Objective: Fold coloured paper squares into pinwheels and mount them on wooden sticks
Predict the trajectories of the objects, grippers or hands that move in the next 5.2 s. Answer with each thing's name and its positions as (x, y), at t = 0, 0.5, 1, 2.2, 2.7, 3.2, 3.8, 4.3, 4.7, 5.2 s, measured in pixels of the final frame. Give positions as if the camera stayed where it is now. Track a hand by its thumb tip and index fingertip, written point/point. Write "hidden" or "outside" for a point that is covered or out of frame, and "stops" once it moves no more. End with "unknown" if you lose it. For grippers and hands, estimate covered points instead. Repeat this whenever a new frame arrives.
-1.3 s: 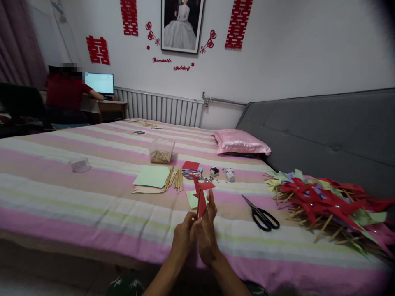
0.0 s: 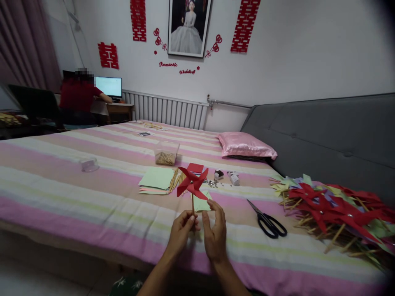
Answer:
red paper pinwheel on wooden stick: (192, 186) (202, 188) (201, 179) (181, 190) (187, 188) (197, 183) (197, 182) (205, 183) (204, 184) (200, 183)
left hand: (197, 215)/(197, 217) (202, 220)/(204, 220) (202, 222)/(205, 228) (175, 203)/(174, 206) unknown
right hand: (206, 212)/(207, 202) (199, 211)/(197, 212) (199, 211)/(196, 215) (185, 228)/(185, 238) (187, 226)/(188, 238) (191, 219)/(190, 224) (190, 217)/(188, 222) (199, 220)/(197, 224) (198, 220)/(195, 227) (193, 223)/(191, 228)

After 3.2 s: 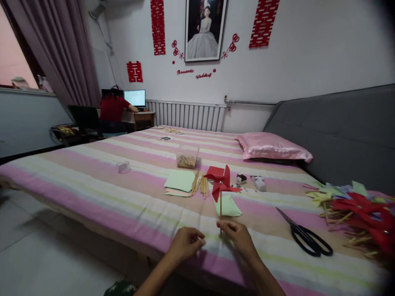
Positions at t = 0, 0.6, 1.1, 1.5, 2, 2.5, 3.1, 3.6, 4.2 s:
red paper pinwheel on wooden stick: (221, 186) (222, 185) (230, 187) (228, 187) (225, 186) (225, 187) (231, 184) (237, 182) (248, 183)
left hand: (204, 239)/(205, 238) (222, 243)/(222, 246) (232, 243)/(229, 244) (229, 236)/(229, 238) (225, 234)/(225, 236) (223, 233)/(224, 236) (221, 232)/(217, 222) (192, 208)/(182, 193) (196, 221)/(192, 209)
right hand: (218, 222)/(216, 226) (217, 220)/(214, 224) (226, 223)/(223, 227) (225, 224)/(222, 230) (221, 226)/(218, 231) (220, 227)/(218, 231) (223, 225)/(221, 228) (228, 221)/(227, 228) (237, 220)/(234, 226)

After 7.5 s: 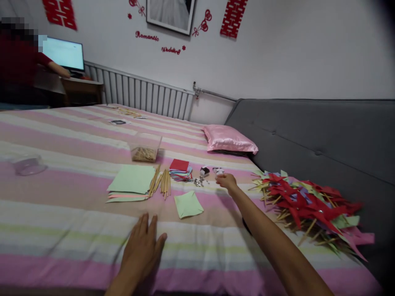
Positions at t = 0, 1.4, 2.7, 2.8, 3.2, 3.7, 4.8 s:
light green paper square: (188, 205) (184, 210) (177, 221) (165, 236) (163, 238) (160, 238) (167, 254)
left hand: (163, 234)/(155, 217) (157, 238)/(154, 222) (162, 224)/(177, 220) (154, 220)/(172, 216) (155, 231)/(161, 219) (152, 233)/(158, 221) (165, 245)/(171, 244)
right hand: (213, 175)/(214, 175) (176, 199)/(178, 196) (191, 231)/(187, 226) (182, 246)/(174, 245) (180, 249)/(177, 238) (182, 247)/(173, 244) (176, 250)/(182, 251)

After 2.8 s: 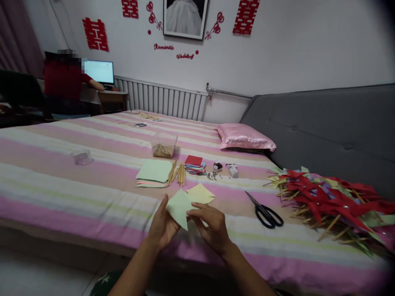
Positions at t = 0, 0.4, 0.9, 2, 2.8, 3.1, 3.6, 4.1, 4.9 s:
light green paper square: (181, 208) (180, 210) (178, 210) (183, 223) (184, 224) (184, 222) (185, 222) (186, 225) (177, 214)
left hand: (173, 195)/(187, 195) (174, 205)/(178, 198) (171, 205)/(176, 198) (182, 214)/(187, 215) (187, 220)/(186, 221) (185, 215)/(185, 224) (187, 217)/(187, 222) (187, 223)/(185, 223) (179, 212)/(178, 209)
right hand: (195, 216)/(189, 213) (194, 218)/(191, 208) (195, 218)/(188, 213) (191, 221)/(195, 222) (191, 222)/(194, 223) (191, 220)/(194, 222) (192, 219)/(195, 220) (192, 219)/(194, 219) (201, 207)/(200, 199)

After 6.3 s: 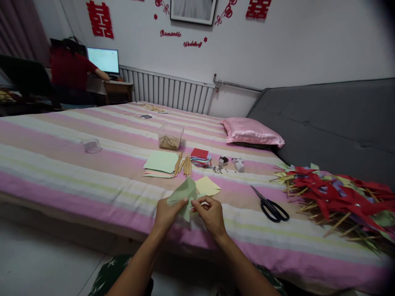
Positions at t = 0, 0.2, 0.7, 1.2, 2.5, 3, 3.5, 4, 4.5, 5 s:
light green paper square: (185, 197) (185, 197) (188, 198) (191, 204) (191, 211) (177, 201) (179, 200) (181, 200) stops
left hand: (189, 199)/(186, 200) (189, 199)/(186, 200) (190, 200)/(189, 199) (190, 201)/(192, 205) (191, 206)/(190, 204) (179, 196)/(177, 196) (181, 198)/(180, 198) (184, 199)/(184, 199) stops
right hand: (192, 201)/(194, 205) (192, 201)/(194, 206) (193, 201)/(203, 187) (197, 202)/(203, 188) (198, 199)/(201, 188) (196, 208)/(193, 201) (184, 210)/(182, 213) (188, 202)/(189, 208) (189, 202)/(190, 206) (190, 202)/(196, 199)

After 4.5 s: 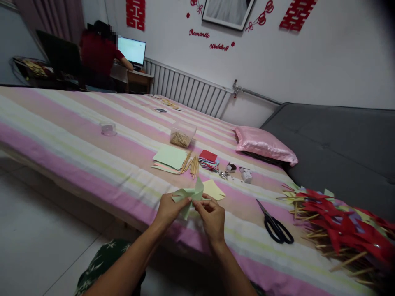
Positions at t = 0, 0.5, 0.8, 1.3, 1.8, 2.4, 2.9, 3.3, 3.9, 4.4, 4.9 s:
light green paper square: (190, 197) (190, 199) (193, 201) (196, 212) (194, 213) (193, 210) (183, 197) (186, 197) (189, 197) stops
left hand: (194, 198)/(193, 198) (193, 198)/(191, 195) (196, 201)/(195, 198) (198, 205)/(196, 206) (196, 208)/(190, 211) (195, 205)/(190, 208) (185, 194)/(183, 198) (188, 195)/(184, 201) (192, 196)/(187, 202) (195, 199)/(189, 204) (193, 198)/(185, 204)
right hand: (195, 200)/(195, 205) (197, 201)/(202, 199) (198, 201)/(206, 192) (199, 205)/(206, 191) (197, 206)/(206, 188) (206, 197)/(211, 186) (190, 216)/(185, 205) (192, 204)/(190, 207) (194, 202)/(193, 204) (196, 202)/(195, 208) (194, 203)/(195, 208)

